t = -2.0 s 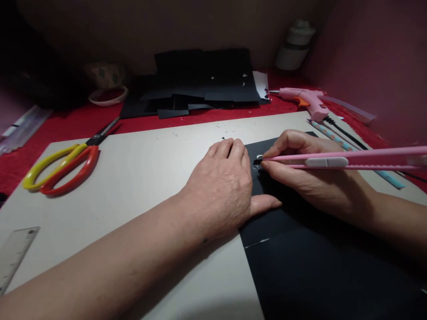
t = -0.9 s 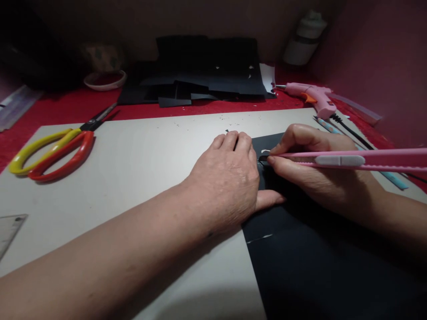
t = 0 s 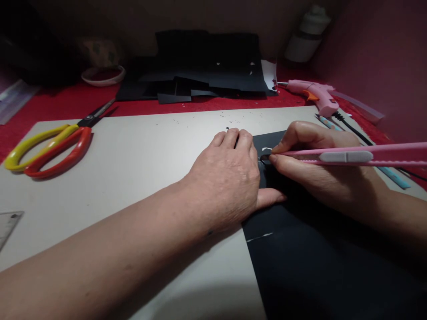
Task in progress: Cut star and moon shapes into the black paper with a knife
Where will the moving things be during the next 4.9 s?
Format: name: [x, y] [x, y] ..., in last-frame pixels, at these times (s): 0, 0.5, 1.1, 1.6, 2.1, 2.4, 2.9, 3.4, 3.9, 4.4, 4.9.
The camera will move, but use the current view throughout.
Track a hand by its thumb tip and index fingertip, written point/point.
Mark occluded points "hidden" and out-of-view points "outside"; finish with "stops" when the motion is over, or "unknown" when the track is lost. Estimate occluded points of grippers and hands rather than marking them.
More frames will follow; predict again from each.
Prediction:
pink utility knife: [352, 156] [351, 153] [350, 156] [351, 156] [372, 145] [382, 141] [375, 130] [358, 146] [351, 147] [349, 147] [345, 147]
black paper sheet with star and moon: [324, 236] [324, 237] [324, 237] [325, 237] [325, 236] [321, 242] [307, 240] [303, 235] stops
left hand: [286, 194]/[248, 151] [286, 195]/[247, 151] [285, 194]/[247, 150] [285, 194]/[247, 149] [279, 196]/[247, 144] [273, 194]/[250, 136] [266, 201]/[255, 138] [267, 200]/[256, 138] unknown
right hand: [274, 158]/[282, 163] [271, 155]/[278, 159] [270, 156]/[279, 160] [272, 158]/[281, 162] [275, 152]/[281, 155] [275, 150]/[282, 152] [272, 151]/[282, 150] [268, 153]/[275, 156] [267, 153]/[275, 155] [269, 154]/[274, 156] [273, 153]/[279, 158]

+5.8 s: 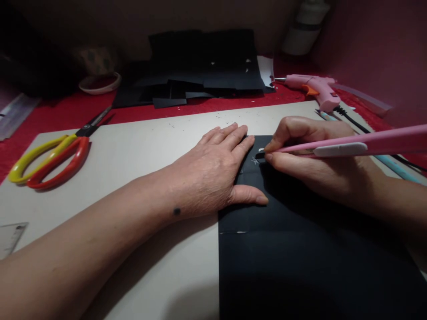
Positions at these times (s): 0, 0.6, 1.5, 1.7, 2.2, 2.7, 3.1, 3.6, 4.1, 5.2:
pink utility knife: [348, 146] [348, 147] [348, 144] [349, 144] [382, 143] [425, 123] [375, 148] [364, 152] [360, 152] [358, 154]
black paper sheet with star and moon: [305, 238] [305, 238] [305, 238] [305, 238] [264, 245] [223, 257] [221, 254] [223, 251] stops
left hand: [271, 205]/[253, 135] [269, 206]/[253, 136] [271, 204]/[254, 135] [270, 206]/[254, 137] [238, 183]/[249, 127] [241, 207]/[254, 148] [232, 214]/[255, 148] [231, 211]/[254, 147] [235, 212]/[259, 150] [237, 214]/[256, 150]
right hand: [272, 156]/[276, 160] [270, 156]/[276, 159] [270, 155]/[275, 156] [271, 155]/[277, 156] [272, 159]/[281, 160] [283, 150]/[293, 149] [271, 165]/[275, 163] [269, 163]/[274, 164] [270, 163]/[273, 164] [271, 161]/[278, 166]

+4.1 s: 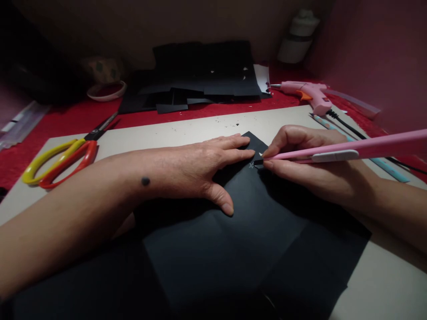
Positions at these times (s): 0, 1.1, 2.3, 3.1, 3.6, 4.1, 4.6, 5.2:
pink utility knife: [346, 151] [343, 152] [415, 121] [349, 130] [352, 147] [349, 149] stops
black paper sheet with star and moon: [223, 249] [224, 248] [247, 244] [234, 251] [230, 248] [225, 246] stops
left hand: [234, 210]/[256, 151] [236, 212]/[254, 151] [252, 198]/[245, 140] [241, 208]/[246, 145] unknown
right hand: [266, 163]/[269, 163] [266, 161]/[273, 165] [292, 137]/[304, 136] [261, 153]/[269, 150] [266, 159]/[268, 159] stops

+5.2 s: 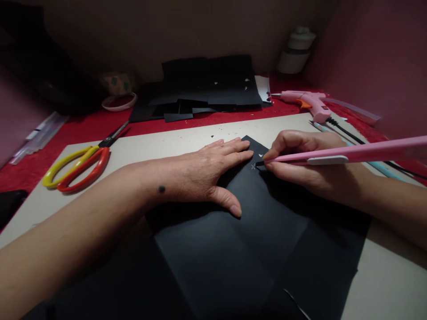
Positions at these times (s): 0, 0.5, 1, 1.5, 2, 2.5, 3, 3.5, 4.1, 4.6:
pink utility knife: [345, 155] [344, 153] [343, 153] [343, 153] [365, 133] [389, 103] [339, 115] [377, 82] [351, 130] [359, 170]
black paper sheet with star and moon: [228, 251] [228, 250] [228, 251] [227, 252] [227, 252] [322, 258] [342, 264] [360, 221] [349, 219] [337, 226]
right hand: [266, 164]/[269, 165] [266, 163]/[271, 166] [268, 163]/[274, 167] [269, 163]/[275, 167] [276, 152]/[287, 150] [278, 143]/[288, 142] [263, 142]/[285, 141] [267, 149]/[294, 146] [262, 155]/[276, 155] [257, 173]/[264, 176]

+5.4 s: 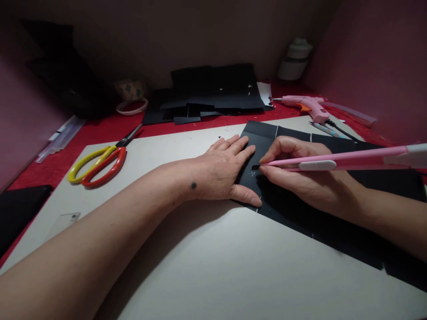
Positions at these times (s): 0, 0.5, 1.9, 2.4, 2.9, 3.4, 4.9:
pink utility knife: [342, 161] [340, 162] [332, 163] [328, 165] [329, 165] [329, 163] [330, 161]

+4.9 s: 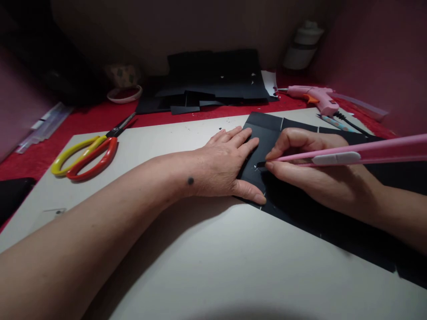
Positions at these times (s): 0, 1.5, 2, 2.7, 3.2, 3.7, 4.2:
pink utility knife: [347, 155] [420, 133] [352, 148] [338, 154] stops
black paper sheet with star and moon: hidden [343, 250] [313, 248] [306, 243] stops
right hand: [270, 165]/[275, 168] [299, 157]/[307, 164] [260, 165]/[266, 163] [259, 166]/[265, 168] [259, 166]/[264, 169] [260, 165]/[263, 169] [260, 161]/[265, 166]

